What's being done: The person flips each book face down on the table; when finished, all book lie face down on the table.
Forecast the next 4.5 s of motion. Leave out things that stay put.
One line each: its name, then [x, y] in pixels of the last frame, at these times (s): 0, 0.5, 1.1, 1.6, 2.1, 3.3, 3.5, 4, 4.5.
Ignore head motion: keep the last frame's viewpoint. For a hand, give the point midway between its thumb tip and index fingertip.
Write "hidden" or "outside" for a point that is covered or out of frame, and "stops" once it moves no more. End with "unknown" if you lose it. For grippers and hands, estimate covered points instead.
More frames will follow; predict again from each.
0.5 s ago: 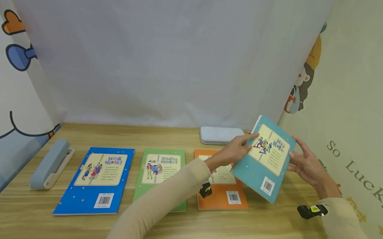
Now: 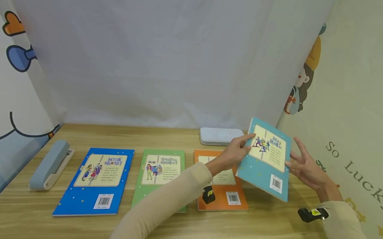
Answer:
teal book: [265, 158] [267, 159] [272, 167] [272, 172] [273, 176] stops
left hand: [248, 138] [248, 140] [250, 155] [251, 165] [253, 170] stops
right hand: [284, 147] [280, 150] [281, 153] [279, 157] [279, 162] stops

